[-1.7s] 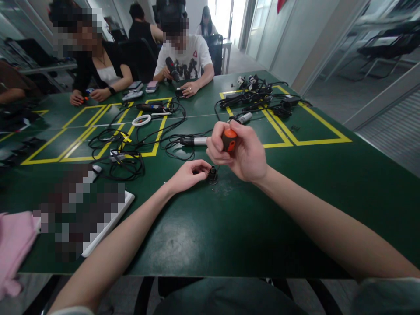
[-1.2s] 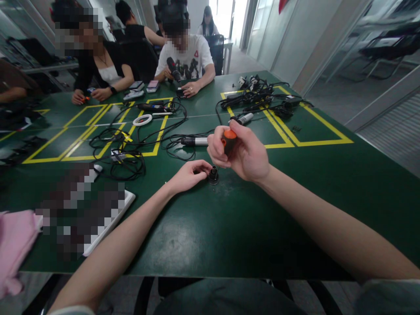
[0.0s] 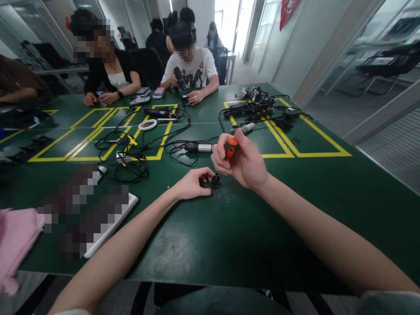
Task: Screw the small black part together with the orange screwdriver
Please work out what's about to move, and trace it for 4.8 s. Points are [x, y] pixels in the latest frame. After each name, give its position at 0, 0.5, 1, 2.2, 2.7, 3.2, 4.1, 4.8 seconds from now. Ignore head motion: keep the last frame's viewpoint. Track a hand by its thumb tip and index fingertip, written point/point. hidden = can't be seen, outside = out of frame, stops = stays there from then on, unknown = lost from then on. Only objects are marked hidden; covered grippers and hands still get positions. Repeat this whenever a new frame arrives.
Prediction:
orange and black screwdriver: [230, 150] [228, 154] [229, 151] [230, 153] [228, 151] [231, 150] [225, 161] [230, 155]
left hand: [210, 191]/[216, 181] [211, 191]/[219, 182] [212, 191]/[219, 182] [213, 192]/[216, 182] [210, 181]/[219, 180] [214, 191]/[219, 181] stops
right hand: [238, 119]/[225, 156] [232, 132]/[223, 156] [234, 129]/[223, 152] [229, 124]/[222, 161] [228, 123]/[222, 157] [230, 128]/[225, 149] [210, 147]/[223, 159] [220, 159]/[219, 161]

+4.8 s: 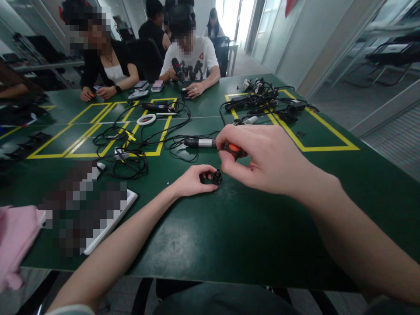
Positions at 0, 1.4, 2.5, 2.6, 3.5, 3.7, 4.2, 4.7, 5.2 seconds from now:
right hand: [221, 154]/[220, 157] [221, 169]/[229, 160] [218, 174]/[228, 170] [217, 174]/[225, 171] [220, 170]/[222, 171] [216, 175]/[225, 172] [218, 173]/[225, 171] [222, 168]/[226, 169] [222, 168]/[222, 179]

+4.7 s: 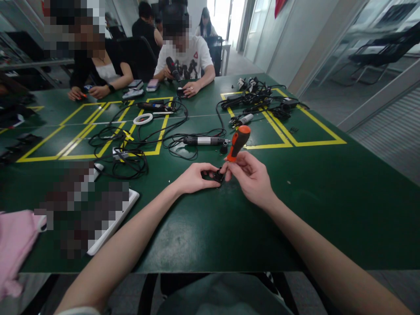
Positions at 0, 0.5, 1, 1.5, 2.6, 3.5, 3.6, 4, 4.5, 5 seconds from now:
right hand: [223, 163]/[226, 165] [222, 164]/[223, 175] [221, 167]/[224, 173] [221, 166]/[229, 165] [220, 167]/[225, 165] [221, 166]/[225, 171] [222, 164]/[223, 173] [220, 168]/[227, 167] [220, 167]/[225, 168] [225, 162]/[222, 174]

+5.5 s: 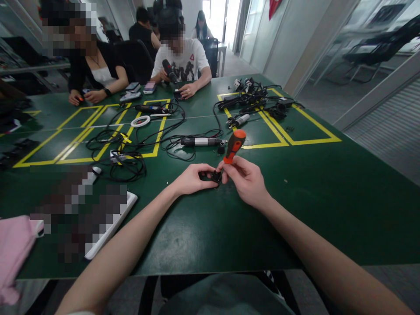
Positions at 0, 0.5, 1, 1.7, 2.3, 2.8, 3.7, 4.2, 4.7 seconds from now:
orange and black screwdriver: [233, 148] [233, 145] [242, 143] [236, 143] [238, 146] [227, 148] [239, 145] [239, 144] [235, 141]
right hand: [222, 166]/[221, 172] [227, 165]/[226, 155] [236, 156]/[228, 148] [225, 157]/[242, 116] [233, 154]/[226, 123] [227, 146]/[212, 132] [234, 121]/[239, 134] [230, 116]/[237, 140] [227, 113]/[231, 141]

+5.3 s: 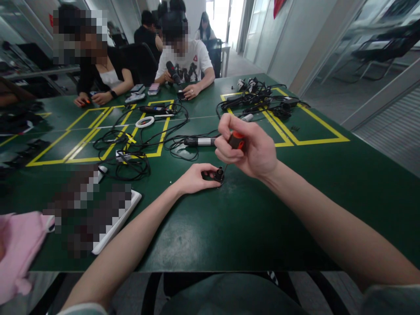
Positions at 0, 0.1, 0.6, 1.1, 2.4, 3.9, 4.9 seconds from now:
orange and black screwdriver: [235, 143] [234, 145] [234, 138] [232, 143] [227, 143] [225, 142] [232, 136]
right hand: [223, 117]/[231, 137] [219, 128]/[230, 136] [217, 110]/[227, 138] [214, 133]/[231, 140] [218, 140]/[216, 141] [217, 121]/[208, 128] [224, 98]/[225, 135]

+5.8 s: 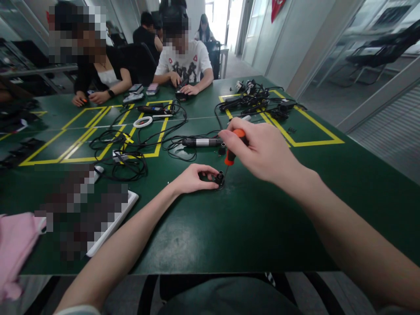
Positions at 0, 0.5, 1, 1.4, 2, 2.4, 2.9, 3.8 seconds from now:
orange and black screwdriver: [232, 151] [241, 150] [231, 147] [232, 149] [228, 152] [231, 161] [241, 157] [233, 156]
right hand: [216, 133]/[231, 146] [222, 155]/[220, 129] [219, 163]/[218, 141] [220, 167]/[222, 160] [223, 171]/[224, 151] [217, 176]/[224, 175] [216, 175]/[221, 178] [215, 177]/[226, 167]

